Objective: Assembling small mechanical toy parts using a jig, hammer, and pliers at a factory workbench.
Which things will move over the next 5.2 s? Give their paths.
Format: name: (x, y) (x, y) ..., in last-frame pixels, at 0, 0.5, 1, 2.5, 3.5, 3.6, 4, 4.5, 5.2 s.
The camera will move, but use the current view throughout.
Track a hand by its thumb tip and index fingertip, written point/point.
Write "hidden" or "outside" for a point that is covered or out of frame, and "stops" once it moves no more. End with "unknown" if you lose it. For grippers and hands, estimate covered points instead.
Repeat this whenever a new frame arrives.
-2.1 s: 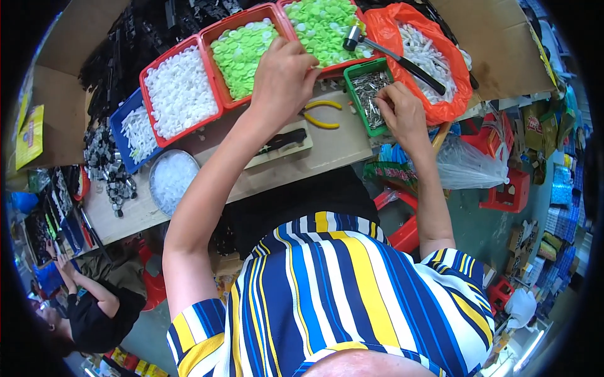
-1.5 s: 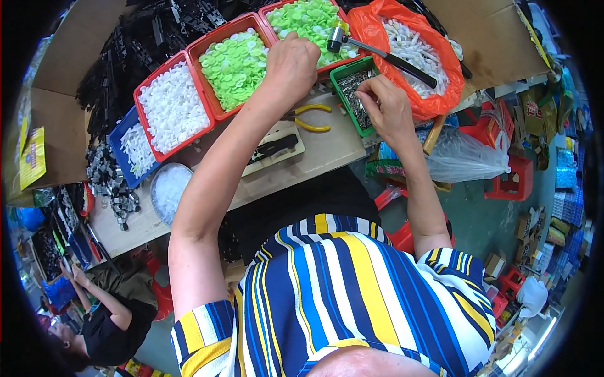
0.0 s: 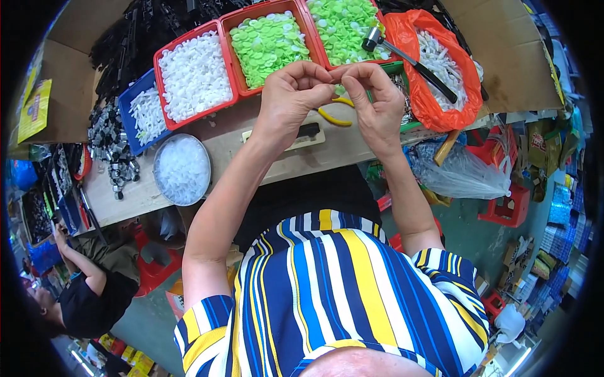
small green plastic gear: (338, 90) (339, 89) (326, 91) (288, 131) (276, 139) (280, 134) stops
left hand: (334, 87)/(329, 78) (334, 88)/(329, 78) (322, 88)/(316, 79) (284, 140)/(279, 119) (272, 162)/(282, 141) (271, 160)/(281, 138) (272, 161)/(282, 140) (177, 131)/(174, 126) (153, 94)/(156, 85)
right hand: (341, 78)/(343, 76) (348, 81)/(349, 78) (336, 96)/(341, 86) (299, 132)/(299, 125) (290, 144)/(283, 133) (301, 141)/(295, 130) (437, 69)/(433, 58) (447, 60)/(448, 53) (440, 64)/(441, 59)

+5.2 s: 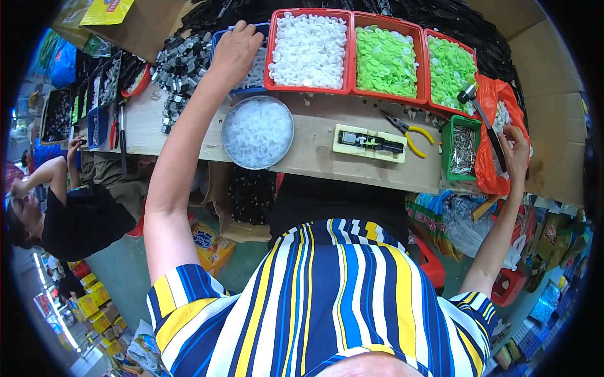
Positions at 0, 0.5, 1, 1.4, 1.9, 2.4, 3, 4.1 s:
thin white plastic plunger: hidden (234, 59) (245, 101) (254, 111) (331, 126) (357, 145) (370, 140) (382, 141)
white plastic cylinder with nozzle: hidden hidden (501, 118) (460, 126) (361, 142) (372, 151) (384, 143) (396, 146)
left hand: (248, 47)/(255, 41) (236, 60)/(230, 58) (241, 108)/(235, 106) (253, 116)/(247, 111) (320, 132)/(317, 122) (348, 152)/(348, 132) (357, 142)/(358, 135) (362, 148)/(364, 133)
right hand: (503, 134)/(505, 129) (502, 135)/(505, 129) (500, 124)/(502, 116) (461, 128)/(458, 114) (364, 148)/(359, 142) (377, 149)/(369, 150) (382, 160)/(384, 138) (396, 159)/(399, 141)

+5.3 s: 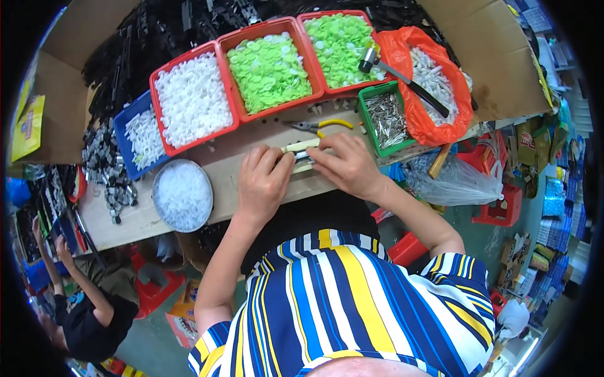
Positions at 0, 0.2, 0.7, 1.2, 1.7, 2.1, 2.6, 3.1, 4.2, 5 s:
bunch of black plastic housing pieces: hidden hidden (430, 35) (408, 15) outside (408, 27) outside outside outside outside
left hand: (291, 164)/(291, 157) (290, 166)/(289, 155) (273, 172)/(272, 156) (258, 170)/(254, 160) (241, 168)/(238, 162) (240, 162)/(238, 154) (240, 163)/(238, 155) (219, 170)/(215, 156) (221, 188)/(216, 178) (212, 174)/(207, 163)
right hand: (319, 166)/(312, 150) (355, 106)/(352, 87) (440, 58)/(449, 53) (411, 29)/(420, 24) outside (430, 56)/(430, 41) outside outside outside (384, 7)/outside

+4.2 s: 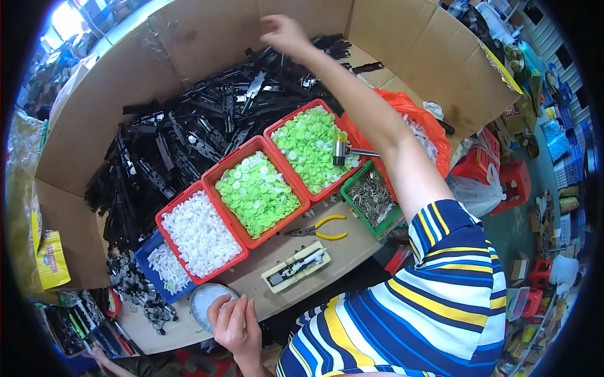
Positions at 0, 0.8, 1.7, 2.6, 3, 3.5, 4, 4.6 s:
black plastic housing cover: hidden hidden hidden (249, 59) (288, 226) (291, 254) (292, 254) (297, 255)
bunch of black plastic housing pieces: (274, 68) (316, 65) (285, 72) (285, 72) hidden hidden hidden hidden
left hand: (250, 303)/(244, 298) (239, 293)/(232, 287) (245, 298)/(238, 294) (261, 298)/(248, 287) (257, 277)/(257, 259) (273, 279)/(274, 268) (254, 290)/(242, 281) (291, 278)/(285, 270)
right hand: (264, 42)/(264, 24) (336, 69)/(324, 55) (388, 86)/(375, 74) (246, 80)/(238, 84) (297, 245)/(280, 239) (308, 270)/(298, 255) stops

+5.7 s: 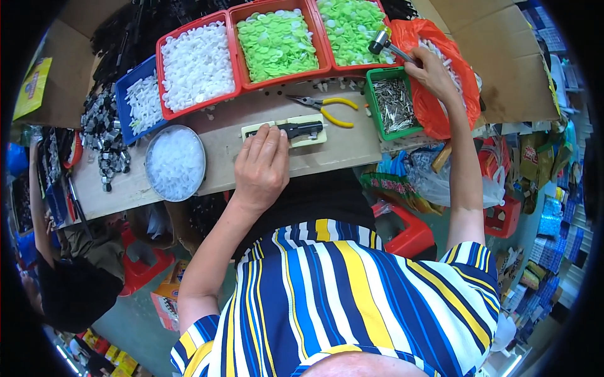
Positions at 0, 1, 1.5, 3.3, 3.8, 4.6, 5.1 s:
small hammer with black handle: (415, 63) (347, 140) (312, 135) (386, 119) (418, 80) stops
yellow-handled pliers: (322, 106) (322, 106) (322, 106) (322, 106) (322, 106) (323, 102) (319, 121)
white plastic cylinder with nozzle: hidden hidden hidden hidden hidden (286, 102) (278, 115)
left hand: (281, 148)/(281, 133) (285, 152)/(285, 134) (292, 164)/(293, 141) (287, 149)/(290, 136) (293, 139)/(293, 122) (285, 130)/(274, 111) (278, 130)/(283, 124)
right hand: (408, 63)/(413, 62) (341, 147)/(336, 125) (305, 142)/(290, 114) (381, 118)/(380, 102) (382, 100)/(386, 85) (338, 113)/(335, 105) (341, 137)/(325, 129)

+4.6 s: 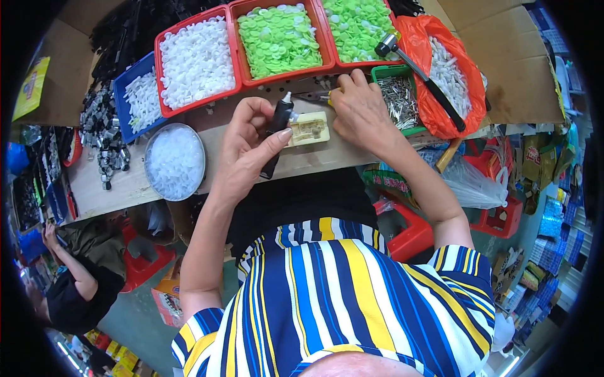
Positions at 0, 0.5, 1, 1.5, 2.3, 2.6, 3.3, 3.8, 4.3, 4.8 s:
yellow-handled pliers: (327, 100) (323, 120) (333, 147) (335, 121) (322, 98) stops
white plastic cylinder with nozzle: (288, 100) (283, 112) (292, 166) (260, 186) hidden hidden hidden hidden hidden hidden
black plastic housing cover: (277, 132) (277, 132) (279, 179) (257, 195) hidden hidden hidden hidden hidden hidden
black plastic housing half: (279, 134) (273, 135) (276, 183) (253, 199) hidden hidden hidden hidden hidden hidden
black plastic housing half: hidden hidden hidden hidden hidden hidden (130, 36) (278, 82) (283, 126) (284, 129)
left hand: (287, 129)/(276, 108) (280, 128)/(284, 122) (280, 157)/(302, 169) (257, 196)/(263, 198) (141, 36)/(134, 38) (143, 33)/(137, 36) (137, 44)/(131, 41) (267, 121)/(273, 104) (130, 169)/(120, 166) (116, 170)/(117, 167)
right hand: (342, 111)/(339, 103) (344, 136)/(328, 128) (344, 156)/(344, 151) (352, 138)/(339, 123) (340, 121)/(339, 99) (339, 121)/(337, 98) (319, 89)/(315, 69) (287, 86)/(277, 73) (302, 134)/(293, 128) (304, 141)/(292, 134)

